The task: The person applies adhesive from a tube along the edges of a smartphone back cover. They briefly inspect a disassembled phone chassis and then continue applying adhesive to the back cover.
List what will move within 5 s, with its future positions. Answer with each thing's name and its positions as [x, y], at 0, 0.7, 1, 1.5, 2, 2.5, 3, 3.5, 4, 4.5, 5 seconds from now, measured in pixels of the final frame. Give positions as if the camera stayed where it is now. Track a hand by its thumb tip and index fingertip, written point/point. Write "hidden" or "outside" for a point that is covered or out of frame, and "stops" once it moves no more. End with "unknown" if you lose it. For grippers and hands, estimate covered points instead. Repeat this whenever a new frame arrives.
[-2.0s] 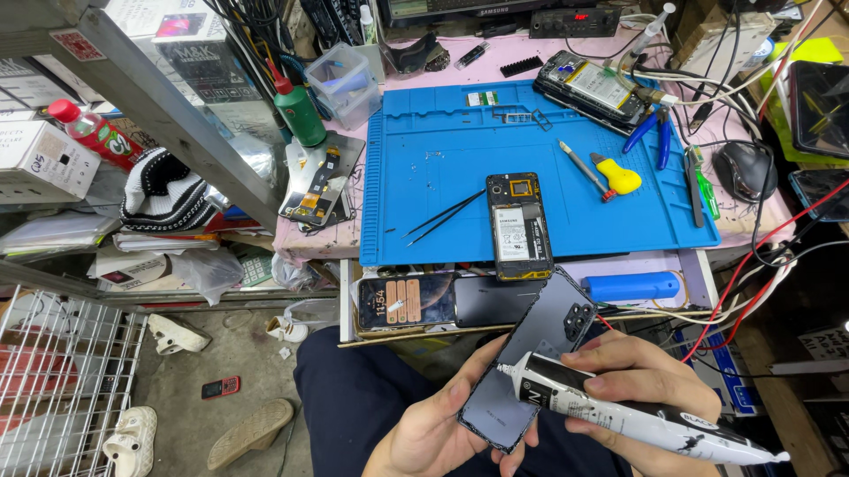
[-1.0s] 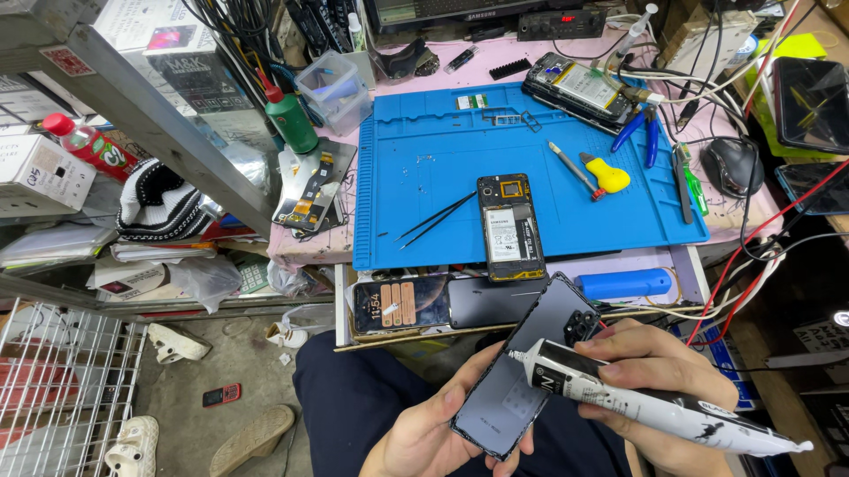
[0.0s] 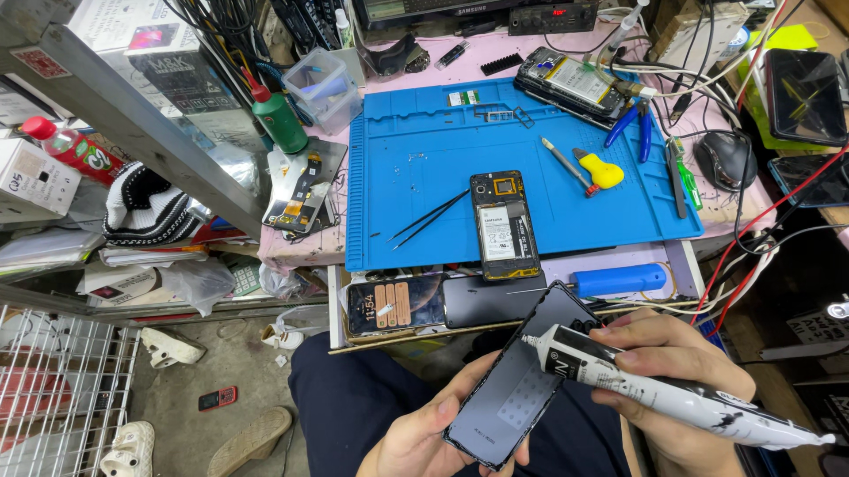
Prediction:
gray smartphone back cover: [523, 375] [521, 377] [521, 378] [520, 383] [521, 383] [525, 383] [525, 383] [527, 386] [533, 377] [513, 343] [511, 339]
white and black adhesive tube: [669, 392] [670, 394] [680, 387] [706, 382] [712, 384] [720, 388] [719, 384] [733, 377] [737, 362] [619, 414] [603, 440]
left hand: [445, 389]/[517, 356] [443, 392]/[515, 359] [443, 394]/[514, 362] [446, 397]/[511, 366] [448, 395]/[514, 365] [450, 396]/[514, 365] [453, 397]/[515, 368] [450, 400]/[518, 373] [450, 396]/[522, 359] [455, 366]/[502, 324] [450, 370]/[498, 328]
right hand: [599, 396]/[626, 356] [597, 400]/[622, 358] [604, 393]/[633, 353] [623, 382]/[657, 343] [630, 380]/[664, 346] [633, 384]/[670, 349] [636, 381]/[672, 347] [651, 369]/[691, 336] [694, 370]/[714, 339] [583, 435]/[590, 385] [554, 462]/[565, 412]

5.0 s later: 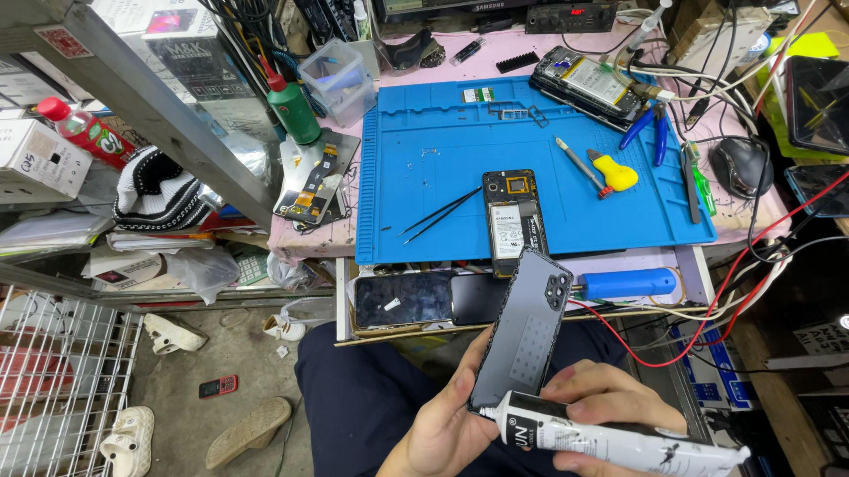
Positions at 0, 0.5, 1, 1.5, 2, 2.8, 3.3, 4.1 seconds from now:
gray smartphone back cover: [521, 337] [525, 338] [528, 344] [529, 345] [531, 350] [536, 353] [525, 353] [502, 348]
white and black adhesive tube: [613, 441] [614, 439] [630, 427] [626, 428] [643, 414] [656, 407] [760, 329] [700, 415]
left hand: [460, 364]/[508, 325] [462, 366]/[511, 326] [463, 368]/[519, 328] [463, 370]/[523, 331] [465, 373]/[525, 337] [466, 377]/[525, 339] [443, 378]/[510, 333] [430, 389]/[485, 332]
right hand: [562, 461]/[575, 411] [555, 456]/[574, 409] [570, 440]/[587, 398] [567, 443]/[584, 400] [581, 419]/[604, 377] [588, 413]/[614, 372] [737, 335]/[728, 316] [634, 423]/[664, 378]

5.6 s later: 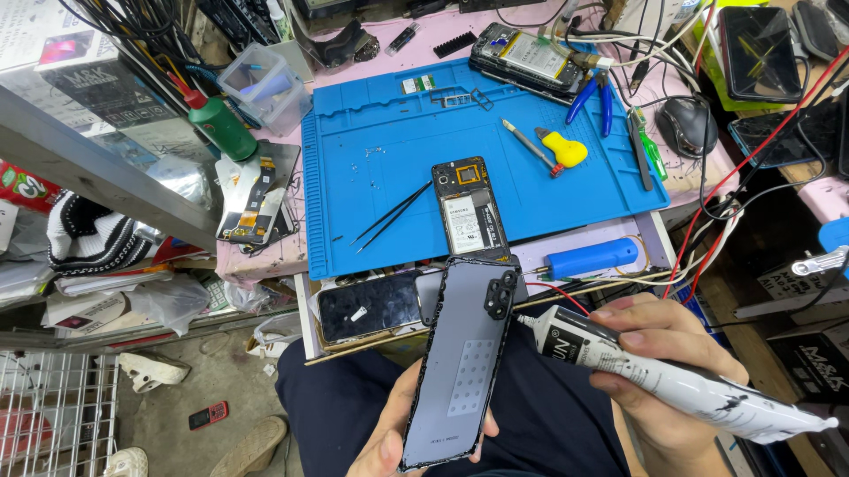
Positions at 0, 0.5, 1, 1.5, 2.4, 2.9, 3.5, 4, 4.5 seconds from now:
gray smartphone back cover: [460, 359] [462, 360] [458, 356] [453, 352] [445, 341] [447, 340] [468, 342] [471, 343] [481, 347]
white and black adhesive tube: [667, 378] [672, 372] [658, 411] [638, 431] [582, 463] [558, 468] [514, 473] [522, 470] [552, 459]
left hand: [382, 428]/[452, 349] [383, 427]/[453, 350] [381, 422]/[439, 344] [375, 413]/[433, 341] [374, 413]/[430, 338] [381, 420]/[438, 337] [401, 412]/[454, 343] [403, 415]/[460, 344] [412, 416]/[462, 354]
right hand: [590, 381]/[626, 340] [598, 372]/[633, 330] [575, 418]/[610, 381] [568, 438]/[598, 393] [587, 473]/[564, 447] outside/[552, 455] outside/[535, 467] outside/[544, 461] [577, 464]/[545, 445]

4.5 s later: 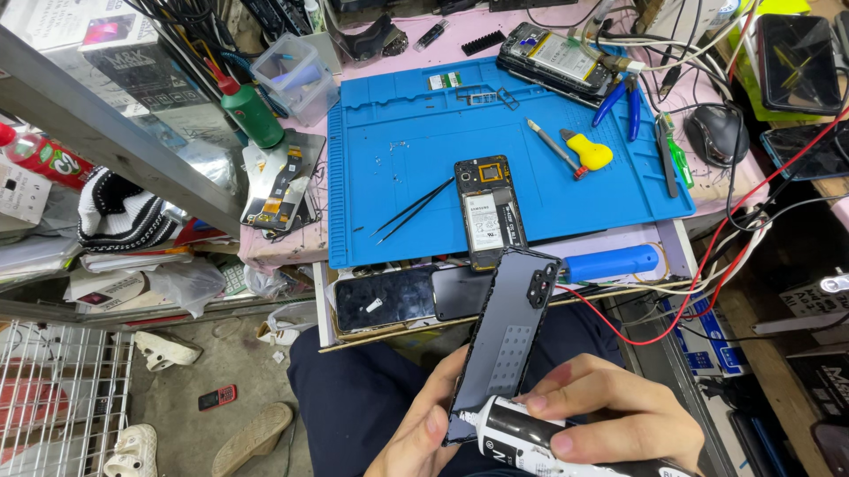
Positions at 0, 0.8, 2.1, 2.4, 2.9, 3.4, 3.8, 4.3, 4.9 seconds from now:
gray smartphone back cover: [503, 343] [514, 365] [298, 265] [380, 199] [396, 202] stops
white and black adhesive tube: [577, 457] [711, 356] [550, 365] [535, 367] [533, 359] [540, 356] [553, 334] [545, 336] [553, 346]
small white tube cap: [373, 305] [373, 305] [373, 305] [373, 305] [373, 305] [382, 300] [465, 342] [480, 342] [497, 358]
left hand: [434, 406]/[482, 350] [448, 417]/[511, 363] [269, 316]/[301, 260] [328, 225]/[359, 203] [332, 267]/[324, 245] [389, 300]/[383, 291] [464, 348]/[462, 323] [479, 348]/[469, 332] [487, 366]/[491, 351]
right hand: [603, 464]/[570, 443] [633, 354]/[676, 316] [578, 357]/[539, 349] [559, 364]/[520, 354] [554, 355]/[511, 348] [563, 353]/[510, 350] [579, 337]/[535, 320] [570, 338]/[525, 321] [560, 354]/[539, 329]

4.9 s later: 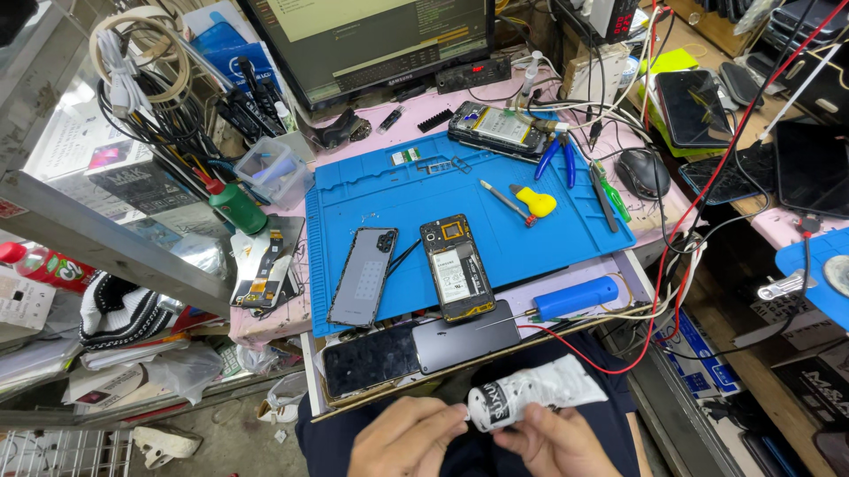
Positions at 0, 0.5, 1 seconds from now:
white and black adhesive tube: [531, 394] [512, 406] [523, 449]
small white tube cap: [464, 415] [437, 423] hidden
left hand: [458, 424]/[457, 408] [431, 411]/[424, 430] [436, 460]/[433, 454]
right hand: [537, 401]/[515, 378] [511, 413]/[491, 396] [509, 462]/[493, 431]

